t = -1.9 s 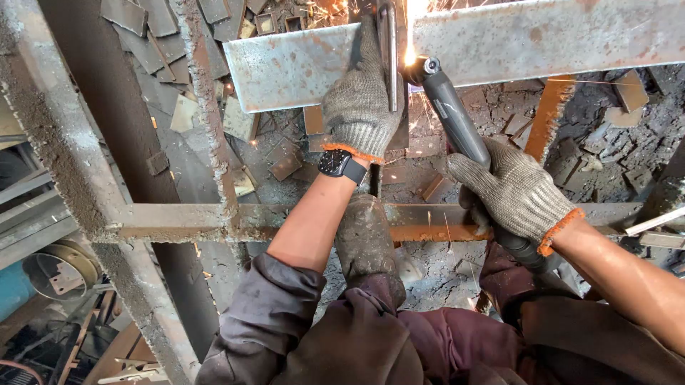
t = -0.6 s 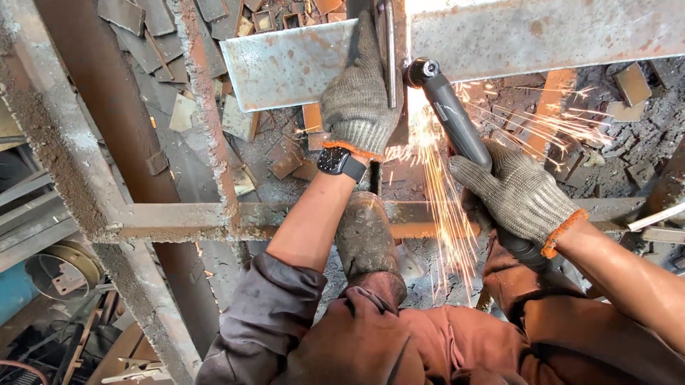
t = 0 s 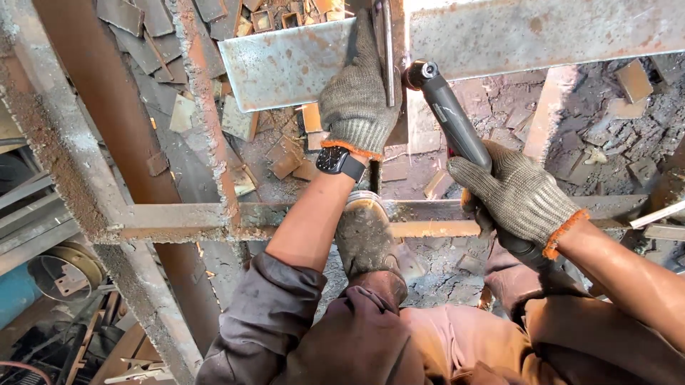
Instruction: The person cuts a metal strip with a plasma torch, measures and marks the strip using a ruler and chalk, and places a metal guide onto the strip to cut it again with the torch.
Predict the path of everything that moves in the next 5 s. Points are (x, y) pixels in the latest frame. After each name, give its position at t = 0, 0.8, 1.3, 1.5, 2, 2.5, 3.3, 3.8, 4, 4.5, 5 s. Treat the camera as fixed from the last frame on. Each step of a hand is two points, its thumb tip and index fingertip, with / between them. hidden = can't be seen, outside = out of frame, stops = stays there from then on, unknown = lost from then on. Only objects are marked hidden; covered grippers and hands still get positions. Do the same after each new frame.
black plasma torch: (454, 123) (453, 127) (456, 137) (483, 128) (524, 119) (602, 126) (541, 132) (482, 111) (480, 120) (473, 124) (485, 131)
rusty metal guide with handle: (393, 59) (393, 60) (392, 62) (393, 63) (394, 64) (383, 80) (531, 33) stops
short flat metal piece: (302, 64) (302, 64) (302, 64) (302, 64) (302, 64) (302, 64) (302, 64) (331, 62) (329, 60) (326, 60) (324, 65)
left hand: (394, 65)/(348, 13) (395, 64)/(349, 8) (400, 61)/(346, 9) (399, 66)/(347, 13) (394, 73)/(359, 24) (389, 106)/(345, 60) (282, 48)/(238, 10) (251, 37)/(215, 29) (244, 37)/(239, 39) (241, 39)/(242, 46) (237, 51)/(244, 62)
right hand: (447, 166)/(458, 168) (449, 171)/(461, 169) (450, 177)/(469, 173) (477, 180)/(500, 147) (522, 165)/(523, 161) (603, 180)/(628, 154) (547, 190)/(559, 164) (485, 155)/(479, 153) (477, 159)/(477, 154) (472, 164)/(483, 155) (483, 178)/(498, 161)

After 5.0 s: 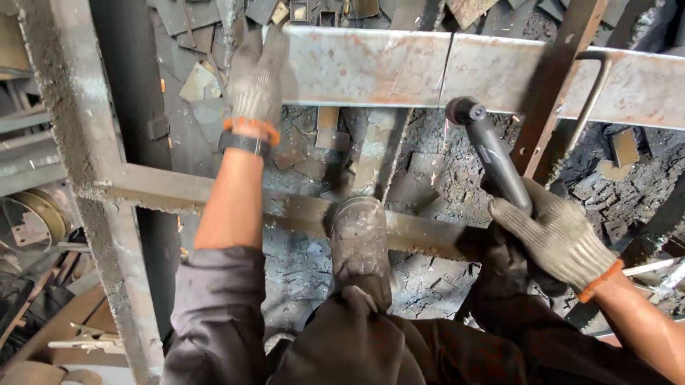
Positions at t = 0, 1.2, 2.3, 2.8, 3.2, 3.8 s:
black plasma torch: (497, 163) outside outside outside outside outside
rusty metal guide with handle: (557, 86) (557, 86) (557, 86) (506, 56) (530, 48) (528, 58)
long flat metal strip: (583, 83) (583, 83) outside outside stops
right hand: (488, 206)/(501, 193) outside outside/(670, 149) outside/(660, 152) unknown

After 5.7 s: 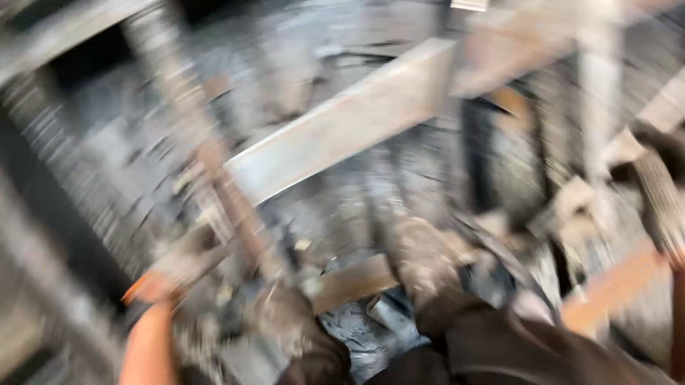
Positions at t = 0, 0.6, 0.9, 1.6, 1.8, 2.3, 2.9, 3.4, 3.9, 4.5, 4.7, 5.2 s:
rusty metal guide with handle: (230, 209) (202, 184) stops
long flat metal strip: (439, 77) (439, 77) (439, 77) (439, 77) (450, 66) (421, 64) (452, 47) (464, 25) (458, 19) (446, 42) (440, 37) (440, 53)
small white chalk: hidden hidden hidden hidden hidden hidden hidden hidden hidden hidden (537, 129) (563, 146)
steel try square: (599, 107) (599, 107) (599, 107) (599, 107) (599, 107) (599, 107) (599, 107) (652, 39) (634, 55) (623, 79) (614, 79) (614, 79)
left hand: (231, 237)/(217, 220) (244, 157)/(230, 140) (261, 164)/(254, 149) (267, 155)/(264, 143) (272, 158)/(273, 146) (280, 159)/(285, 149) (279, 153)/(287, 140) (289, 143)/(296, 126) (301, 143)/(304, 124) (302, 139)/(308, 124) (301, 136)/(306, 121) (301, 143)/(307, 129)

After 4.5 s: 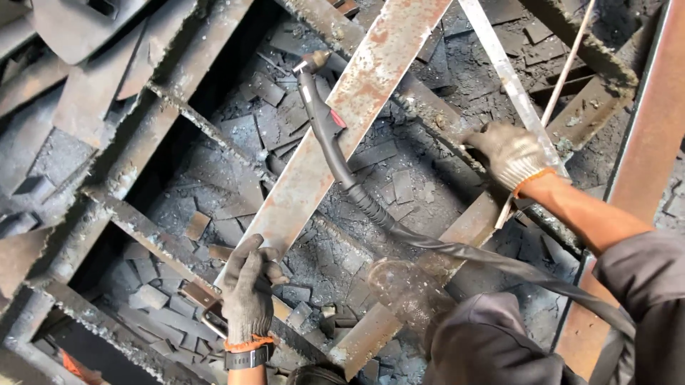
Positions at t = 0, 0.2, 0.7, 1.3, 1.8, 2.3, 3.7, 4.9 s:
black plasma torch: (324, 126) (324, 126) (324, 126) (324, 126) (324, 126) (324, 126) (324, 126) (455, 37)
long flat metal strip: (353, 112) (347, 111) (358, 120) (340, 126) (324, 136) (271, 250) stops
thin white ruler: (553, 102) (553, 102) (553, 102) (553, 102) (430, 154) (310, 206) (271, 241) (295, 219)
small white chalk: hidden (465, 145) (489, 153) (565, 105) hidden hidden hidden (522, 56)
left hand: (254, 257)/(258, 240) (251, 256)/(255, 239) (255, 259)/(259, 243) (263, 263)/(268, 248) (252, 278)/(256, 262) (211, 309)/(213, 303) (263, 276)/(264, 267) (260, 276)/(262, 275)
right hand: (487, 149)/(468, 139) (484, 144)/(469, 137) (484, 164)/(502, 155) (529, 106)/(564, 99) unknown

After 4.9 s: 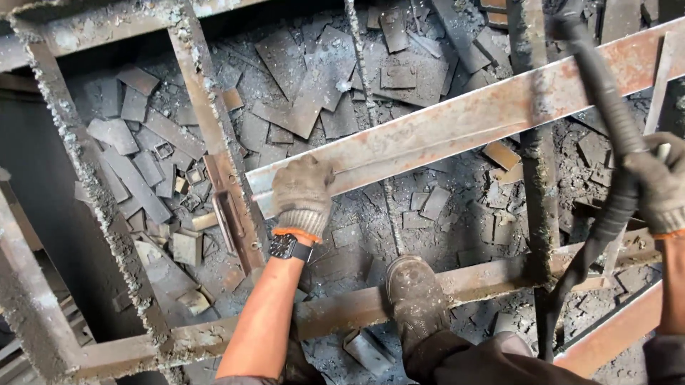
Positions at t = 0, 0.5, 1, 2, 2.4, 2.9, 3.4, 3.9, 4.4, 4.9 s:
black plasma torch: (608, 102) hidden hidden hidden hidden hidden hidden hidden (546, 123) (546, 123)
thin white ruler: (428, 148) (389, 155) (388, 157) (376, 160) (376, 161) (380, 160) (373, 164) (393, 157) (405, 151) (404, 147)
small white chalk: (664, 152) hidden hidden (444, 145) (444, 147) (447, 145) (447, 147) (462, 159) (423, 171) (401, 161)
left hand: (326, 177)/(325, 177) (343, 171)/(343, 163) (341, 175)/(345, 163) (333, 177)/(336, 164) (331, 180)/(334, 164) (328, 180)/(333, 166) (326, 181)/(332, 166) (326, 178)/(334, 167) (330, 177)/(335, 164) (327, 180)/(334, 161)

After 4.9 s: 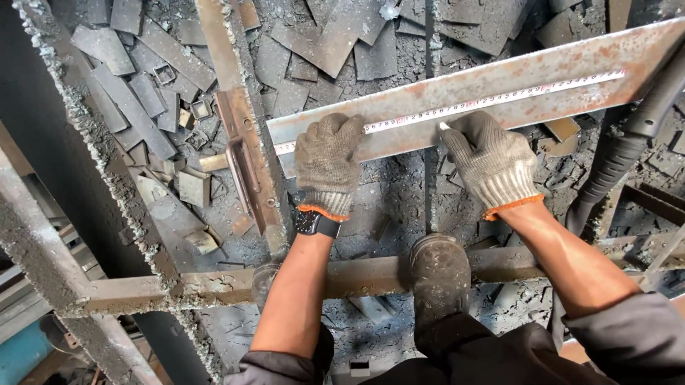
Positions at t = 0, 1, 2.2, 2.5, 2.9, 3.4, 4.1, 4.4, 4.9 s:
thin white ruler: (452, 109) (452, 106) (452, 108) (450, 108) (451, 109) (459, 103) outside outside outside
small white chalk: (444, 127) (443, 118) (442, 119) (441, 118) (443, 112) (488, 151) outside hidden hidden
steel try square: (664, 255) (664, 255) (664, 255) (664, 255) (664, 255) (664, 255) (664, 255) (664, 255) outside
left hand: (350, 143)/(361, 120) (346, 146)/(362, 115) (347, 144)/(360, 116) (347, 142)/(360, 116) (347, 141)/(360, 115) (354, 134)/(346, 125) (570, 222)/(604, 196) (533, 196)/(552, 175) (526, 198)/(539, 179)
right hand: (442, 131)/(456, 131) (444, 123)/(456, 126) (443, 124)/(453, 126) (443, 121)/(455, 125) (440, 118)/(454, 119) (489, 156)/(504, 145) outside outside (675, 209)/outside

